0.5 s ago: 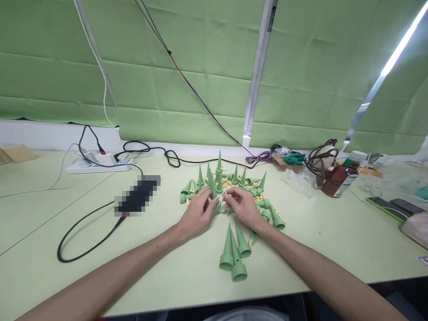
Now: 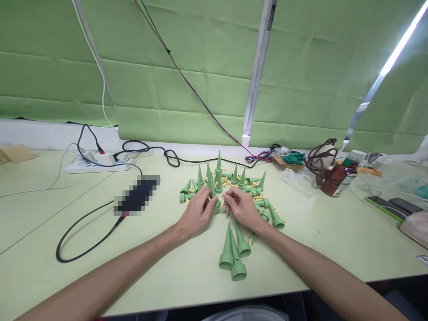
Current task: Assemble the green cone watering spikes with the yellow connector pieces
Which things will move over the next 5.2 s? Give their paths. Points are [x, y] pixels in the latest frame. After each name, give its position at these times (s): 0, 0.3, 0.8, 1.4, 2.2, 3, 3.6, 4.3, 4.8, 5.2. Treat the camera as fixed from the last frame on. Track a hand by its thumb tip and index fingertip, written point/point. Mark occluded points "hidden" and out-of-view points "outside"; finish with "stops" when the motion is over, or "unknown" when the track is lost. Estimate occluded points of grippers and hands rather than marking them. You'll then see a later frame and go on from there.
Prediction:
left hand: [215, 197]/[210, 205] [216, 198]/[210, 205] [217, 199]/[211, 206] [218, 200]/[213, 206] [220, 205]/[223, 201] [216, 196]/[213, 211] [220, 200]/[216, 208] [220, 202]/[214, 208] [218, 202]/[219, 204] [214, 203]/[221, 199]

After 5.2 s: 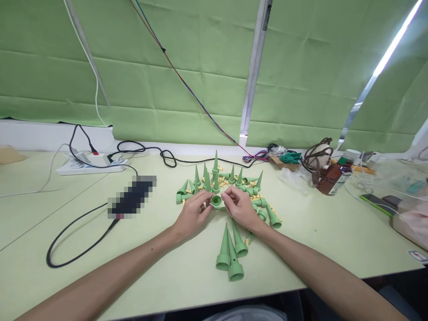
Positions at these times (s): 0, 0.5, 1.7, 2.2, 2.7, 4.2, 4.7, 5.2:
left hand: [211, 204]/[217, 199] [211, 202]/[214, 204] [219, 205]/[215, 207] [220, 209]/[217, 205] [217, 207]/[222, 201] [208, 196]/[207, 212] [218, 206]/[216, 203] [214, 204]/[218, 201]

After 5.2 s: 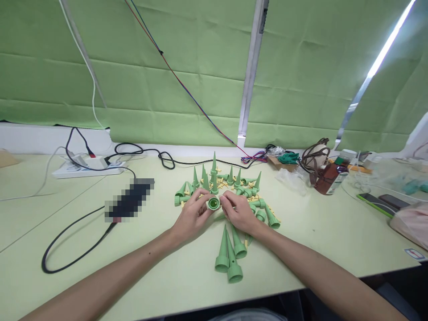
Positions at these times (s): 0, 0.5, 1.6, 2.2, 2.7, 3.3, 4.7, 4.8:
left hand: [213, 206]/[217, 202] [207, 208]/[217, 202] [208, 196]/[203, 217] [217, 205]/[213, 211] [217, 206]/[216, 207] [218, 209]/[220, 208] [218, 207]/[218, 201] [218, 206]/[215, 200]

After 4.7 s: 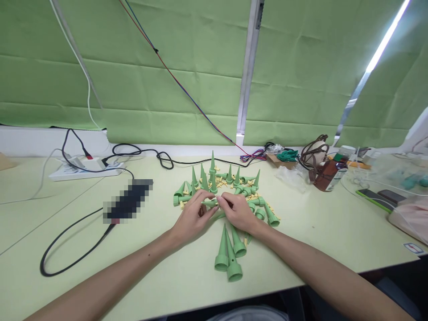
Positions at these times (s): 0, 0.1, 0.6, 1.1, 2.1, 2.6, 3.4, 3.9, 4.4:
left hand: [217, 206]/[217, 200] [217, 205]/[214, 200] [209, 199]/[210, 215] [211, 201]/[208, 220] [217, 208]/[210, 212] [214, 204]/[216, 204] [205, 196]/[199, 219] [209, 199]/[203, 217] [212, 202]/[205, 216]
right hand: [219, 197]/[229, 208] [219, 196]/[229, 207] [223, 193]/[227, 204] [220, 196]/[220, 206] [220, 196]/[228, 208] [219, 196]/[225, 210] [217, 200]/[221, 211] [218, 199]/[226, 210] [218, 198]/[227, 209]

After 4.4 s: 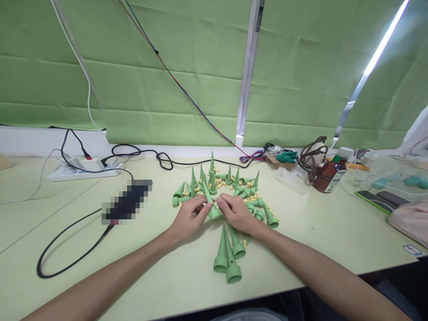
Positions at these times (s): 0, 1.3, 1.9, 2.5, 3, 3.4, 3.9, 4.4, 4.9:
green cone watering spike: [211, 203] [210, 207] [211, 208] [215, 202] [213, 204] [214, 205] [213, 207] [213, 212] [212, 211]
left hand: [212, 203]/[204, 217] [214, 212]/[213, 214] [215, 213]/[219, 209] [208, 201]/[207, 218] [216, 208]/[205, 220] [218, 213]/[207, 220] [218, 212]/[213, 218] [209, 211]/[220, 208] [202, 212]/[215, 201]

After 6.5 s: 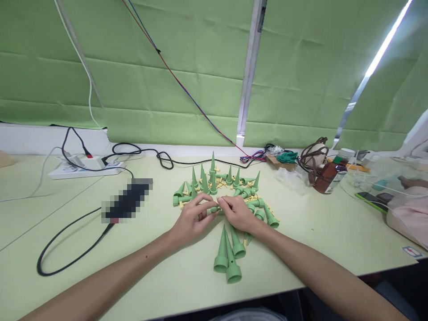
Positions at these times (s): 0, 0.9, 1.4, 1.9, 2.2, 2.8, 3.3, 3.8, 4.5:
left hand: [215, 212]/[219, 208] [211, 203]/[206, 219] [215, 207]/[211, 213] [216, 210]/[208, 216] [214, 210]/[217, 211] [208, 207]/[210, 202] [208, 201]/[205, 219] [214, 208]/[213, 211] [213, 210]/[217, 209]

